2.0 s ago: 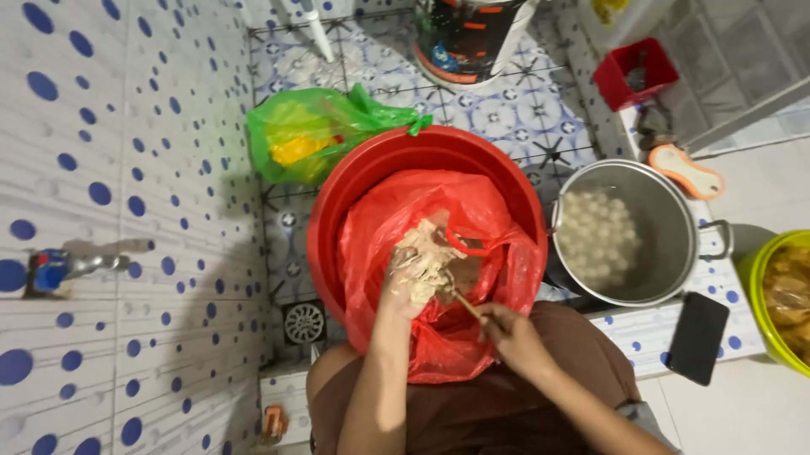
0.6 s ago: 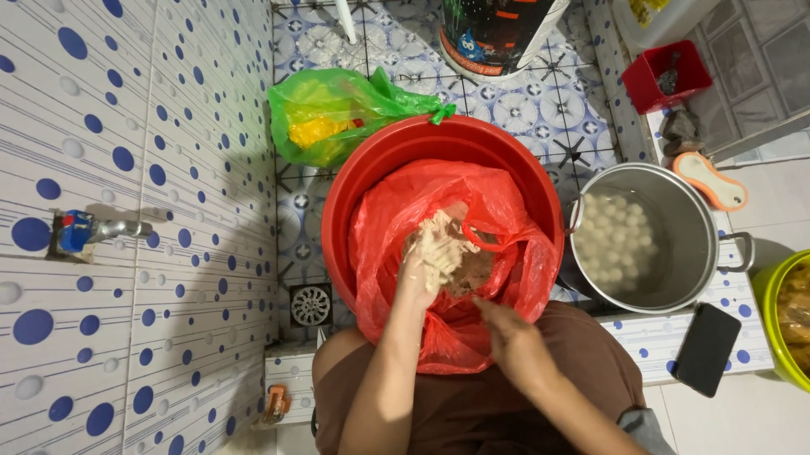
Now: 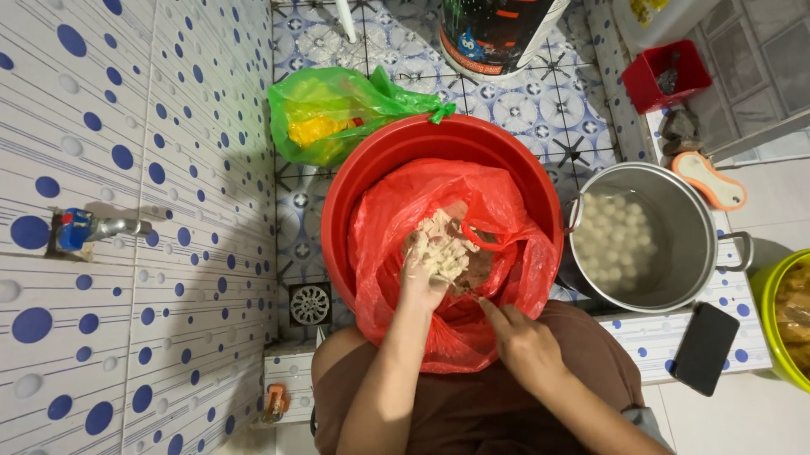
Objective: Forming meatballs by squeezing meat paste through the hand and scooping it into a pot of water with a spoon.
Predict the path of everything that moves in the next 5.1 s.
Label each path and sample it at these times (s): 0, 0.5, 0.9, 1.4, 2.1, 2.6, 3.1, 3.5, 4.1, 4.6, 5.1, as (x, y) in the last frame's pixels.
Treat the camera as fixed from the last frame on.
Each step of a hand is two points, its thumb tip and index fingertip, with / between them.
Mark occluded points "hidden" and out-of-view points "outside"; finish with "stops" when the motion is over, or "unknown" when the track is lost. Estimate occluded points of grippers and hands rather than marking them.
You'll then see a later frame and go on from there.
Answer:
gold metal spoon: (471, 297) (491, 281) (558, 256) (585, 255) (575, 252) stops
left hand: (421, 239)/(441, 233) (417, 230)/(435, 236) (442, 241)/(441, 239) (461, 248)/(444, 238) (458, 253)/(449, 240) (482, 257)/(465, 256) (470, 256)/(461, 242) (470, 255)/(458, 257) (466, 253)/(456, 247) (461, 259)/(464, 250) (469, 259)/(463, 262)
right hand: (507, 330)/(486, 299) (525, 314)/(505, 287) (585, 296)/(577, 280) (593, 291)/(590, 281) (587, 288)/(585, 277) stops

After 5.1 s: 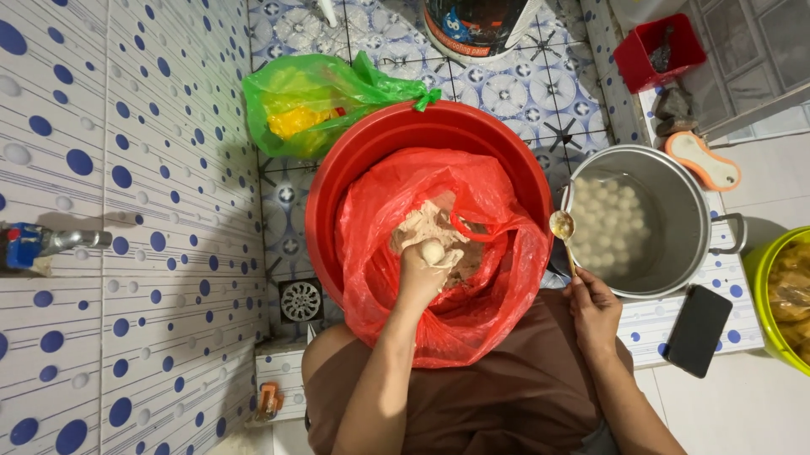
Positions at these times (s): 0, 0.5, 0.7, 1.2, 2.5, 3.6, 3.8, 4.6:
gold metal spoon: (567, 241) (552, 242) (503, 246) (462, 256) (615, 240) (575, 253) (577, 256) (573, 250)
beige meat paste: (430, 234) (431, 236) (429, 236) (426, 233) (432, 232) (428, 238) (417, 234) (412, 237)
left hand: (457, 254)/(450, 259) (462, 259)/(451, 239) (463, 261)/(446, 238) (462, 255)/(452, 246) (440, 249)/(433, 251) (451, 272)/(454, 264) (444, 273)/(440, 269) (446, 282)/(433, 268)
right hand: (578, 278)/(576, 267) (571, 286)/(568, 272) (540, 294)/(528, 270) (507, 294)/(491, 270) (633, 262)/(629, 255) (584, 289)/(577, 281) stops

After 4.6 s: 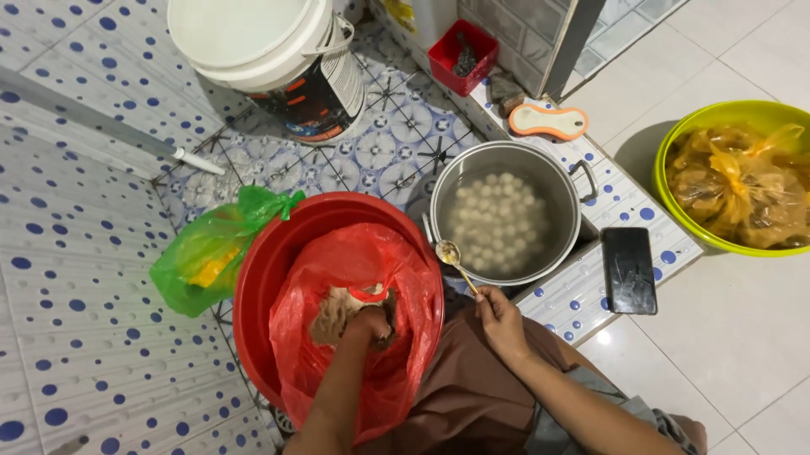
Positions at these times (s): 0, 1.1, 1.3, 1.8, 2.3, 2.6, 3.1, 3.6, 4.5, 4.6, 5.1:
gold metal spoon: (458, 267) (459, 265) (457, 264) (453, 268) (458, 269) (458, 270) (459, 267) (459, 269) (428, 266) (412, 269) (343, 315)
beige meat paste: (343, 315) (357, 325) (353, 321) (337, 325) (337, 325) (341, 324) (337, 326) (328, 333) (316, 339) stops
pale meatball: hidden hidden hidden hidden (318, 333) (334, 327) (325, 334) hidden hidden hidden hidden
left hand: (388, 338)/(378, 329) (379, 354)/(375, 316) (325, 331)/(329, 318) (343, 341)/(332, 325) (348, 325)/(327, 324) (323, 317)/(333, 315) (356, 328)/(333, 323) (343, 325)/(333, 320) (350, 326)/(325, 311) (347, 329)/(330, 322) (339, 328)/(337, 332)
right hand: (479, 296)/(472, 292) (481, 293)/(474, 290) (480, 292)/(473, 289) (476, 296)/(468, 293) (479, 296)/(472, 292) (481, 296)/(473, 293) (480, 295)/(474, 292) (481, 296)/(475, 293) (448, 296)/(444, 292) (437, 300)/(432, 295) (378, 333)/(368, 330)

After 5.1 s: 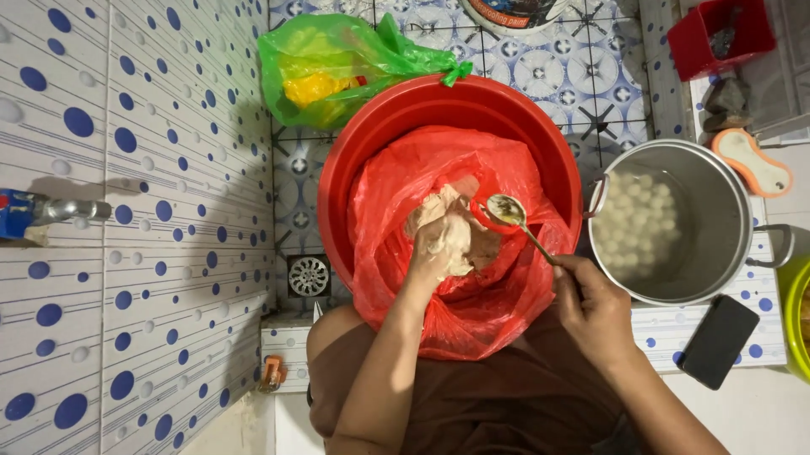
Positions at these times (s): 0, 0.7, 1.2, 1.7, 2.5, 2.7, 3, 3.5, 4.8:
gold metal spoon: (521, 227) (488, 236) (479, 243) (605, 234) (733, 249) (783, 310) (733, 320) (743, 307) (569, 298)
beige meat paste: (445, 229) (447, 227) (449, 217) (451, 224) (454, 223) (453, 222) (445, 225) (452, 229) (450, 265)
pale meatball: hidden (450, 233) (459, 233) (599, 207) hidden hidden hidden hidden hidden
left hand: (475, 234)/(468, 236) (485, 241)/(469, 232) (472, 244)/(465, 232) (461, 227)/(448, 221) (452, 224)/(446, 215) (449, 224)/(445, 211) (437, 219)/(434, 209) (445, 262)/(448, 208) (421, 233)/(439, 255)
right hand: (558, 270)/(549, 260) (534, 272)/(524, 266) (515, 279)/(504, 274) (639, 270)/(628, 268) (730, 290)/(726, 286) (766, 342)/(758, 339) (720, 346)/(719, 349) (726, 342)/(720, 340) (582, 338)/(571, 333)

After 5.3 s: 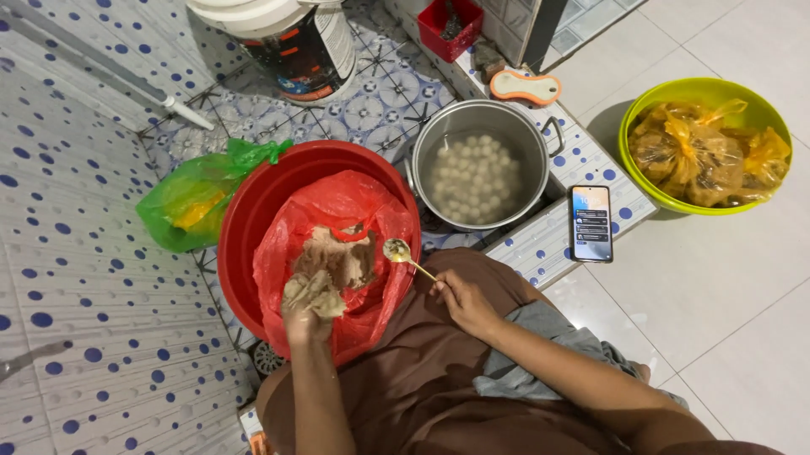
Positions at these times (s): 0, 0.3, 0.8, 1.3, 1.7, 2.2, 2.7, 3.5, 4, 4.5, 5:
gold metal spoon: (411, 262) (410, 261) (410, 262) (413, 262) (415, 260) (415, 257) (413, 257) (413, 257) (397, 244) (323, 249) (321, 256)
beige meat paste: (324, 276) (326, 274) (330, 281) (322, 284) (326, 284) (312, 290) (312, 291) (310, 293) (304, 287) (311, 266) (316, 254)
pale meatball: hidden hidden hidden hidden hidden hidden (321, 303) (323, 302) (322, 283) (321, 267) (326, 258)
left hand: (311, 301)/(293, 274) (319, 295)/(300, 274) (348, 306)/(323, 284) (286, 302)/(330, 294) (359, 299)/(335, 283) (340, 299)/(328, 292) (352, 298)/(339, 300) (351, 296)/(336, 295) (337, 288)/(326, 283) (349, 264)/(336, 259) (350, 255)/(341, 247)
right hand: (437, 284)/(430, 285) (437, 284)/(430, 285) (438, 284)/(432, 286) (442, 283)/(435, 284) (444, 281)/(437, 284) (442, 280)/(436, 284) (440, 278)/(436, 283) (439, 281)/(437, 287) (429, 263)/(429, 269) (369, 258)/(357, 255) (351, 264)/(343, 263)

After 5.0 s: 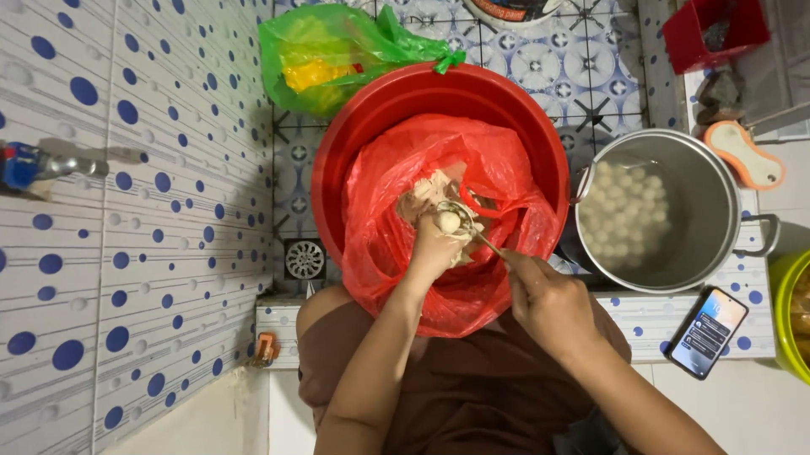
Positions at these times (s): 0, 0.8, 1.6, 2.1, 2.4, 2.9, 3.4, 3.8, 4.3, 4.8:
gold metal spoon: (478, 235) (626, 218) (512, 252) (483, 263) (488, 257) (521, 235) (524, 231) (526, 229) (524, 224) (522, 221)
pale meatball: (448, 221) (616, 200) hidden hidden hidden hidden hidden hidden hidden hidden
left hand: (477, 235)/(470, 220) (458, 221)/(445, 221) (430, 203)/(418, 195) (489, 234)/(482, 216) (445, 207)/(437, 194) (429, 211)/(431, 209) (492, 219)/(485, 205) (476, 205)/(462, 200) (477, 208)/(466, 197) (464, 194)/(462, 205)
right hand: (510, 266)/(501, 259) (645, 252)/(643, 245) (544, 283)/(535, 273) (508, 283)/(499, 275) (524, 285)/(515, 276) (546, 272)/(540, 262) (539, 273)/(537, 261) (541, 267)/(538, 256) (536, 263)/(536, 253) (535, 259)/(534, 251)

